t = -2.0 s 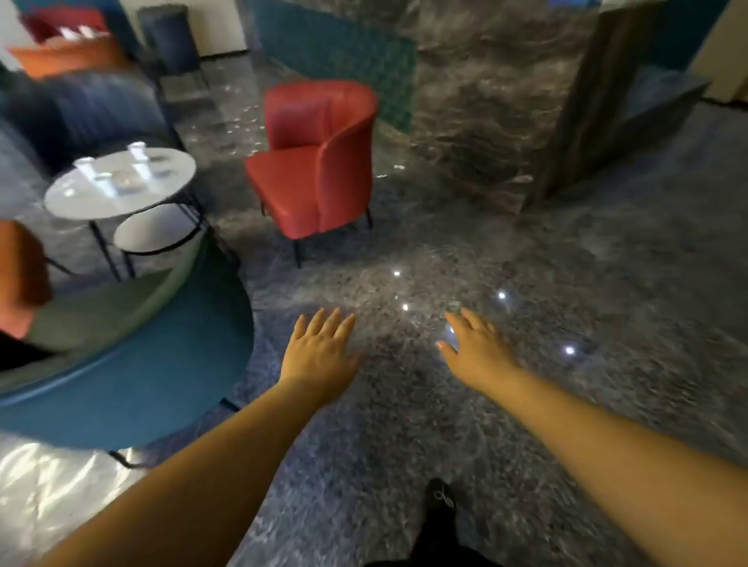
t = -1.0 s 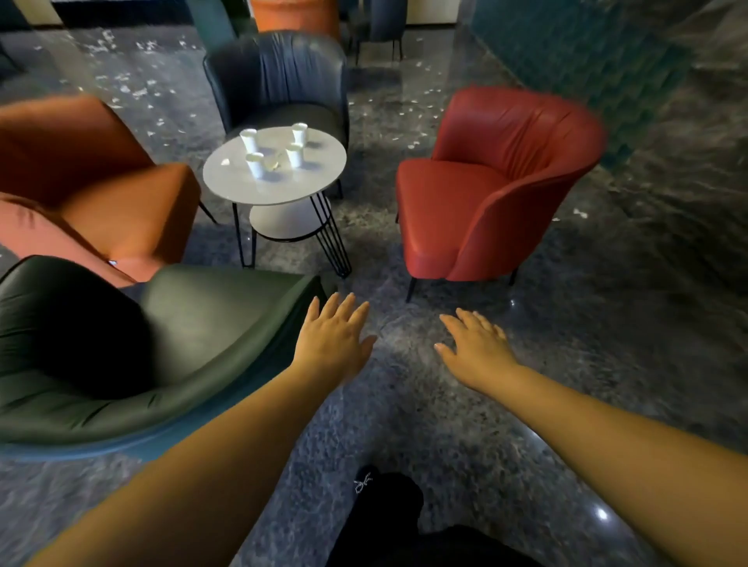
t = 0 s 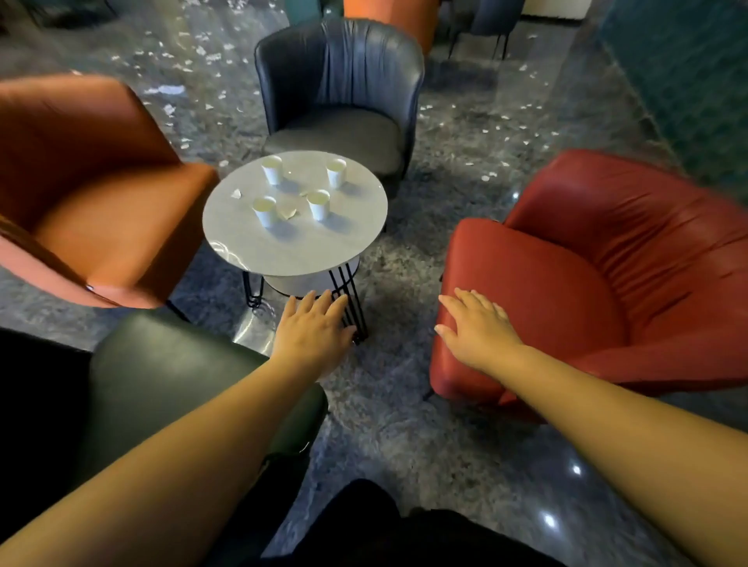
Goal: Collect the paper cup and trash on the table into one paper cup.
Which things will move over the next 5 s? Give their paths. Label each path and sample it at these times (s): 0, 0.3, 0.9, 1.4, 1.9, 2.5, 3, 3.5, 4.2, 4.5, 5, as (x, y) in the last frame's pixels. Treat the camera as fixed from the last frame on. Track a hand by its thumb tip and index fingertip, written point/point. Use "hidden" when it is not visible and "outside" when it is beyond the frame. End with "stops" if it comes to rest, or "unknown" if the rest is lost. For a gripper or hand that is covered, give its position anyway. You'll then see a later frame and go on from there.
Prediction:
white paper cup: (265, 212) (265, 212) (265, 212) (265, 212) (265, 212) (291, 176) (318, 200) (319, 204) (333, 201) (343, 203) (352, 170)
white paper cup: (318, 205) (318, 205) (318, 205) (318, 205) (318, 205) (320, 204) hidden hidden hidden hidden (343, 175)
white paper cup: (272, 170) (272, 170) (272, 170) (272, 170) (272, 170) (272, 170) (272, 170) (272, 170) (313, 145) (335, 159) (333, 180)
left hand: (354, 322)/(344, 289) (310, 267)/(300, 243) (274, 200)/(261, 183) (274, 191)/(260, 169) (270, 214)/(266, 191) (294, 180)/(286, 160) (315, 202)/(314, 183) (275, 170)/(264, 149) (317, 152)/(309, 133) (337, 166)/(333, 149) (332, 189)/(334, 168)
right hand: (437, 324)/(443, 293) (393, 268)/(396, 242) (340, 194)/(340, 173) (320, 175)/(315, 158) (312, 206)/(315, 183) (313, 202)/(326, 179) (316, 208)/(333, 183) (311, 207)/(319, 188) (325, 203)/(334, 186) (333, 205)/(344, 188) (340, 173)/(357, 154)

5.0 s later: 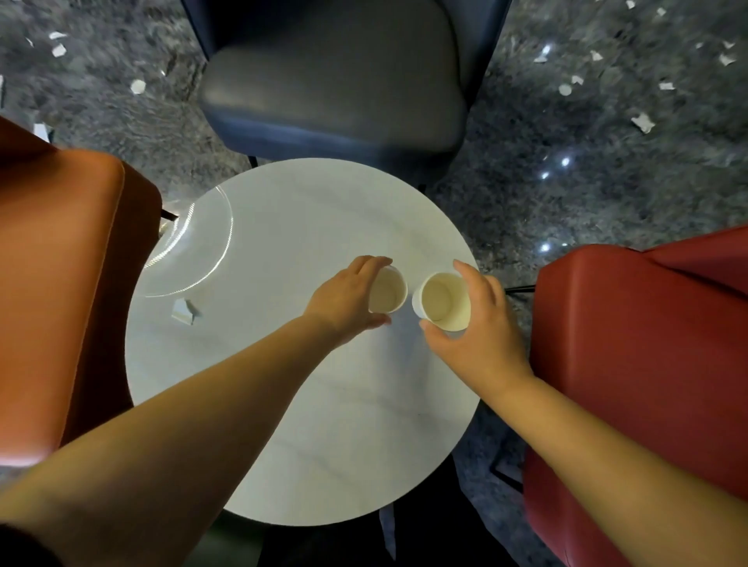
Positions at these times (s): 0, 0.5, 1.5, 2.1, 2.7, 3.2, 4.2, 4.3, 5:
white paper cup: (444, 302) (377, 300) (350, 322) (325, 320) (319, 319) (334, 318) (383, 316) (384, 316) (410, 317)
crumpled paper scrap: (302, 360) (302, 360) (340, 305) (333, 320) (333, 320) (333, 320) hidden hidden hidden
white paper scrap: (182, 311) (182, 311) (182, 311) (178, 311) (196, 313) (298, 299) hidden hidden hidden
left hand: (391, 321)/(386, 257) (284, 352)/(273, 319) (316, 311)/(317, 316) (182, 318)/(169, 302) (207, 313)/(188, 306) (298, 307)/(289, 299) (327, 291)/(322, 279) (334, 286)/(324, 272) (341, 298)/(338, 276)
right hand: (421, 323)/(455, 262) (358, 324)/(378, 265) (331, 352)/(357, 280) (307, 353)/(331, 278) (301, 352)/(324, 276) (315, 349)/(343, 273) (366, 344)/(398, 273) (368, 343)/(398, 273) (400, 340)/(413, 280)

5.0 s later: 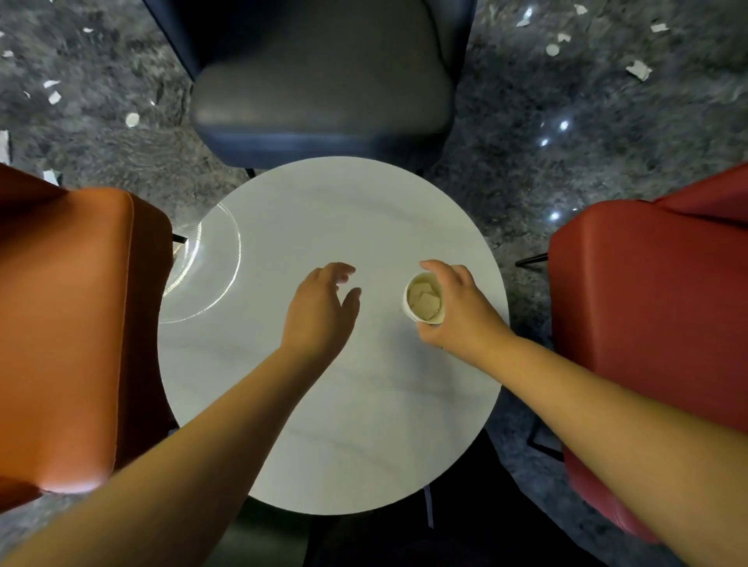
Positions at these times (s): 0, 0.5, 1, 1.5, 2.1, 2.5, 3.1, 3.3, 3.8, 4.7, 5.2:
white paper cup: (424, 298) (567, 280) outside outside outside outside outside outside outside outside outside
left hand: (354, 289)/(349, 269) (473, 281)/(464, 238) (666, 240)/(656, 193) (739, 158)/(731, 112) outside outside outside outside outside outside outside
right hand: (418, 322)/(422, 262) (555, 310)/(575, 252) outside outside outside outside outside outside outside outside outside

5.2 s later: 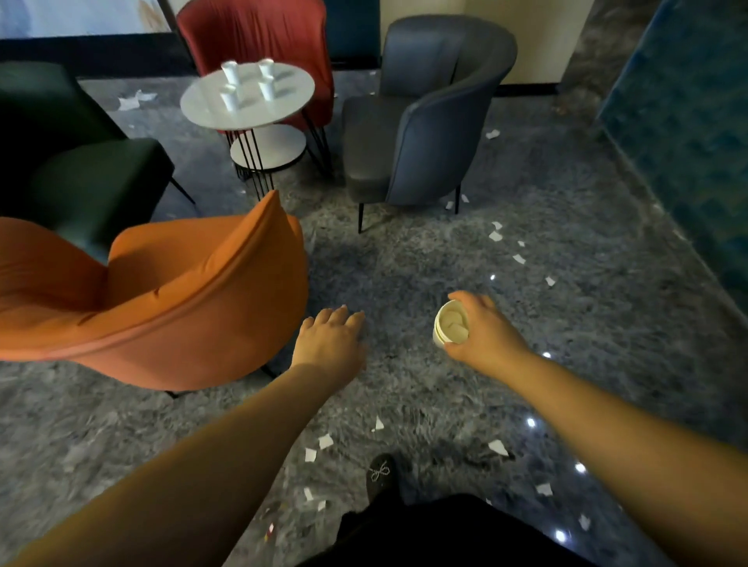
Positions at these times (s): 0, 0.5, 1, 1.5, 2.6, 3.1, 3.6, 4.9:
white paper cup: (452, 324) (434, 194) (393, 116) (336, 80) (284, 49) (272, 54) (280, 66) (274, 47)
white paper cup: (230, 99) (230, 99) (230, 99) (230, 99) (230, 99) (230, 99) (235, 92) (258, 58)
left hand: (364, 338)/(360, 306) (372, 202)/(365, 184) (345, 135)/(336, 127) (294, 100)/(285, 90) (237, 64)/(227, 59) (229, 80)/(222, 69) (233, 95)/(233, 85) (266, 81)/(255, 71)
right hand: (445, 345)/(451, 294) (429, 209)/(433, 175) (393, 127)/(387, 102) (335, 92)/(331, 69) (282, 56)/(280, 42) (268, 60)/(271, 50) (276, 72)/(280, 61) (272, 53)/(271, 42)

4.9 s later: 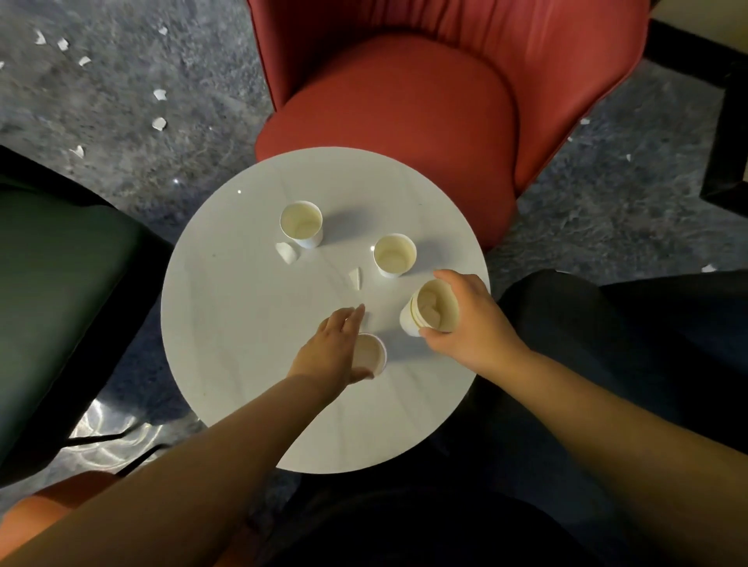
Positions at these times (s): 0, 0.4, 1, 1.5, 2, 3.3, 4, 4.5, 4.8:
white paper cup: (434, 306) (376, 331) (371, 339) (401, 327) (426, 318) (395, 273) (397, 270) (405, 277) (406, 277)
white paper cup: (368, 354) (345, 357) hidden hidden hidden hidden hidden hidden hidden
white paper cup: (303, 223) (303, 223) (303, 223) (321, 228) (393, 255) hidden hidden hidden hidden
white paper scrap: (286, 251) (286, 251) (286, 251) (286, 251) (286, 251) (290, 256) (373, 248) (413, 282) (413, 282)
left hand: (371, 372)/(359, 301) (333, 371)/(313, 309) (305, 289)/(284, 241) (321, 242)/(319, 196) (396, 279)/(397, 224) (289, 262)/(292, 234) (369, 252)/(369, 252) (356, 285)/(357, 260) (347, 279)/(359, 271)
right hand: (419, 332)/(434, 270) (364, 362)/(362, 298) (364, 364)/(363, 312) (386, 348)/(402, 297) (403, 335)/(428, 288) (381, 294)/(396, 238) (378, 292)/(404, 237) (392, 297)/(411, 246) (393, 298)/(411, 245)

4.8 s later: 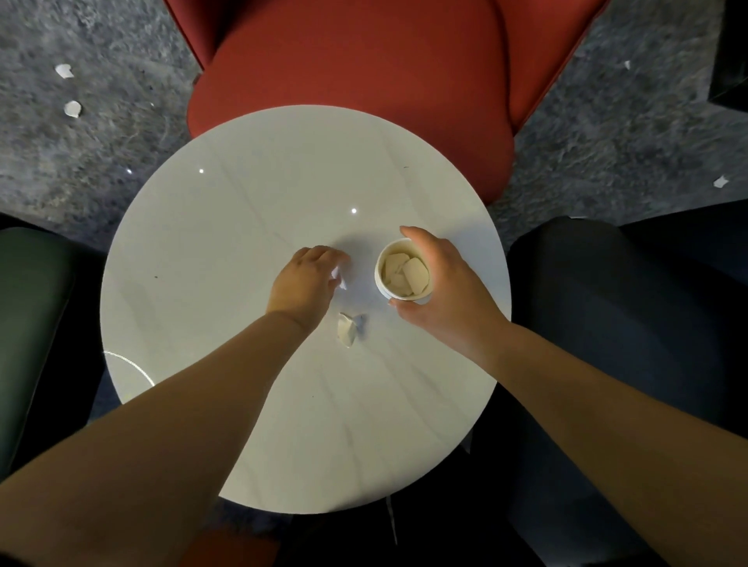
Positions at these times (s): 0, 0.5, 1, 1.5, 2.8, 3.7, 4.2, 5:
white paper cup: (404, 271) (404, 268) (402, 271) (403, 273) (400, 278) (172, 350) outside outside
triangular paper scrap: (338, 276) (349, 257) hidden hidden hidden hidden hidden hidden
folded paper scrap: (346, 329) (346, 329) (346, 329) (346, 326) (412, 280) hidden hidden hidden
left hand: (330, 279)/(343, 266) (345, 259)/(345, 258) (334, 279)/(344, 258) (348, 334)/(354, 315) (304, 312)/(303, 294) (83, 431)/(69, 389) outside outside
right hand: (392, 301)/(405, 228) (387, 299)/(404, 223) (385, 302)/(400, 228) (388, 304)/(402, 230) (388, 309)/(401, 245) (163, 398)/(159, 315) outside outside

